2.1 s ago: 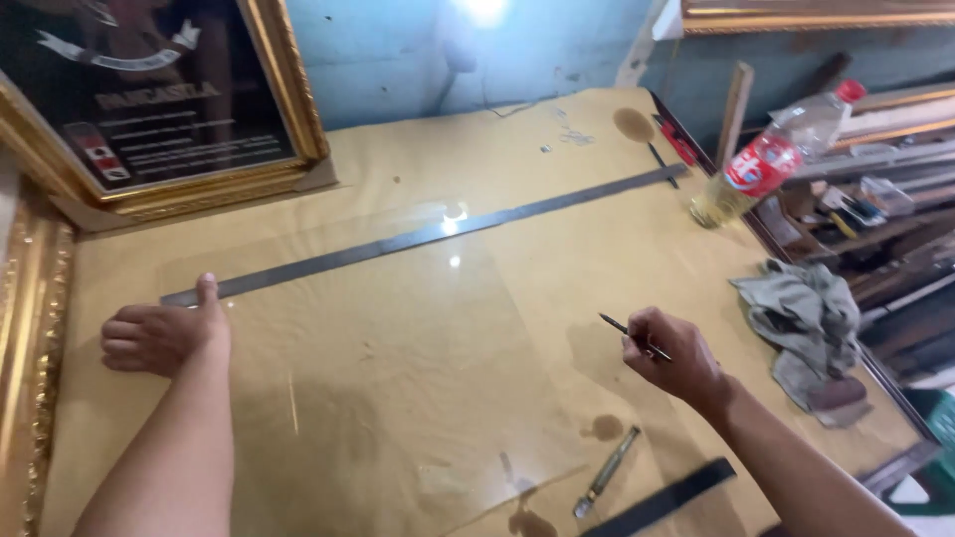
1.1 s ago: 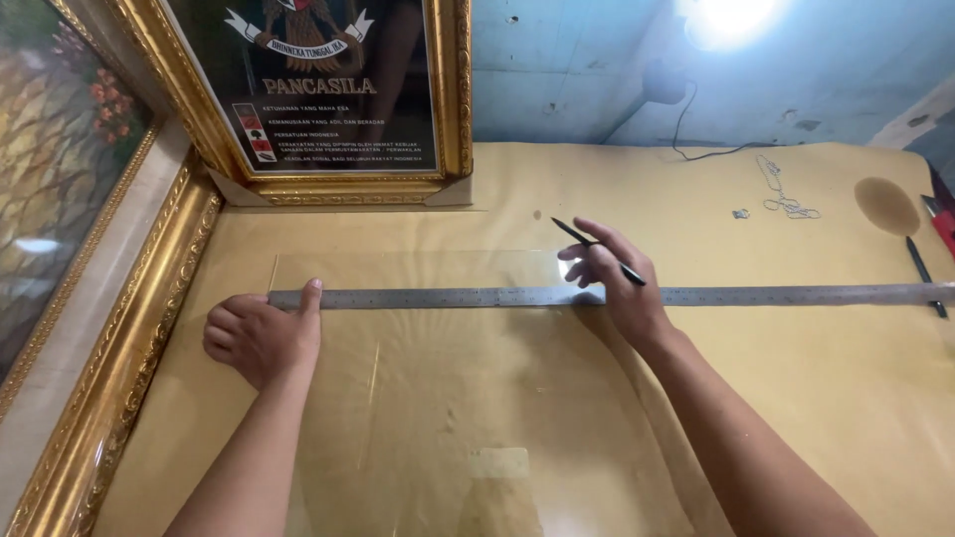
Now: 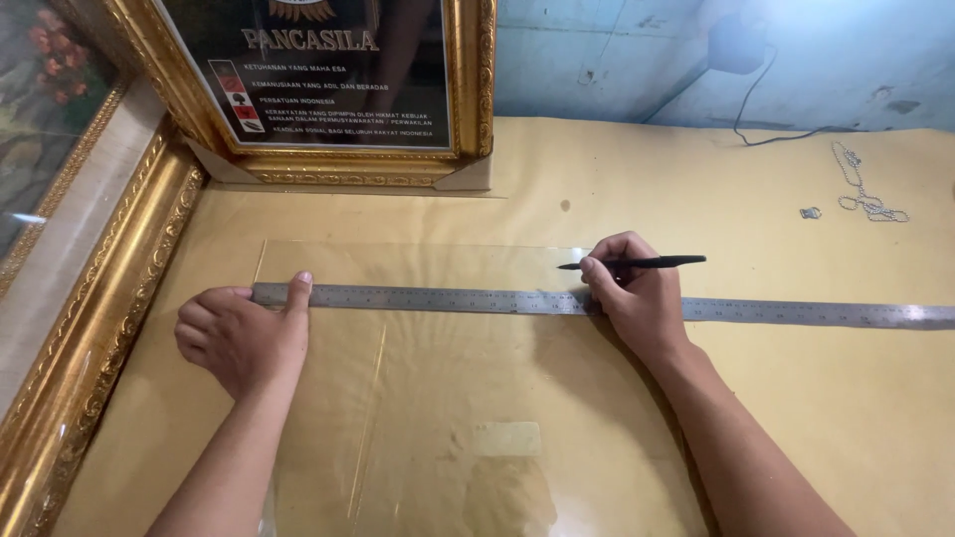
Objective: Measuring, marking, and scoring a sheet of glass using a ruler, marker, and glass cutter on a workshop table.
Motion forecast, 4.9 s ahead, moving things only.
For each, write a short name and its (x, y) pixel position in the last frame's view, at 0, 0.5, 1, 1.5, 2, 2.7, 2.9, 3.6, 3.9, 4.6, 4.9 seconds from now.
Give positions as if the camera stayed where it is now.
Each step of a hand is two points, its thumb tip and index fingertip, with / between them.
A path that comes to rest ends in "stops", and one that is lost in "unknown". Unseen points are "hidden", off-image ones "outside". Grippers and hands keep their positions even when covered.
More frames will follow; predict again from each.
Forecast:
long steel ruler: (621, 306) (613, 305) (612, 306) (611, 306) (613, 306) (612, 307) (613, 306) (618, 275) stops
black marker pen: (633, 263) (586, 268) (611, 251) (615, 255) (608, 257) (636, 250) (641, 243) (623, 220) (609, 226) (607, 229) (646, 214)
left hand: (302, 287)/(237, 301) (300, 285)/(238, 298) (299, 287)/(238, 299) (299, 288)/(237, 301) (300, 288)/(238, 302) (302, 290)/(238, 301) (304, 288)/(239, 301) (310, 249)/(244, 262) stops
right hand: (584, 259)/(588, 257) (556, 269)/(542, 254) (575, 257)/(564, 253) (586, 267)/(573, 270) (582, 270)/(569, 271) (605, 244)/(593, 242) (614, 233)/(601, 227) (594, 229)/(582, 234) (580, 241)/(571, 240) (579, 242)/(571, 241) (616, 218)/(603, 223)

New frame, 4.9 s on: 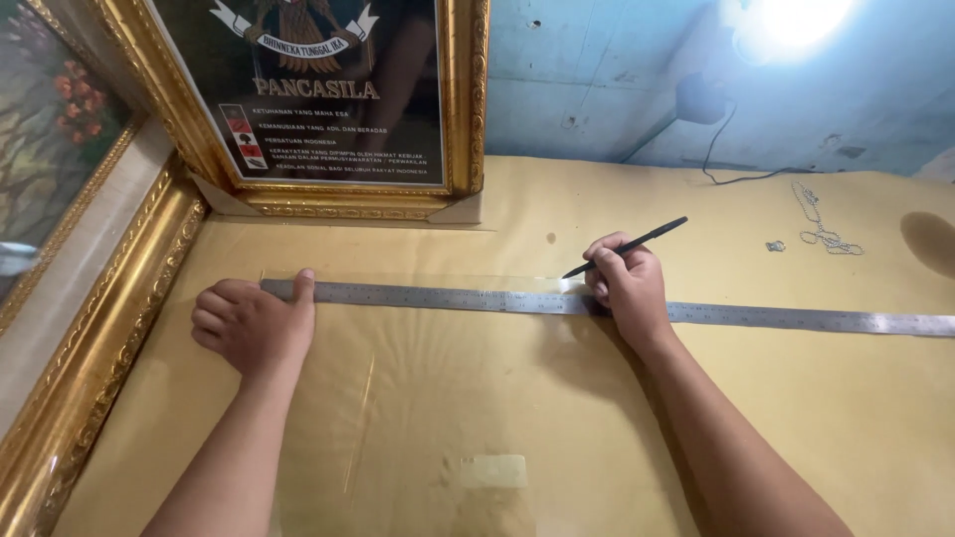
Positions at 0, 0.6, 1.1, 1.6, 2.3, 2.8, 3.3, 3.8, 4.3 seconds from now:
long steel ruler: (600, 306) (601, 347) (594, 347) stops
black marker pen: (625, 248) (602, 294) (583, 293) (581, 296) (580, 299) (576, 343) (568, 347) (590, 336) (553, 335)
left hand: (303, 284)/(243, 294) (287, 315)/(238, 323) (270, 310)/(229, 328) stops
right hand: (597, 251)/(586, 255) (569, 300)/(563, 288) (558, 308)/(556, 318) (554, 310)/(559, 320) (550, 309)/(551, 313) (557, 321)/(555, 331) (549, 329)/(549, 341) (578, 320)/(576, 334) (540, 321)/(541, 328)

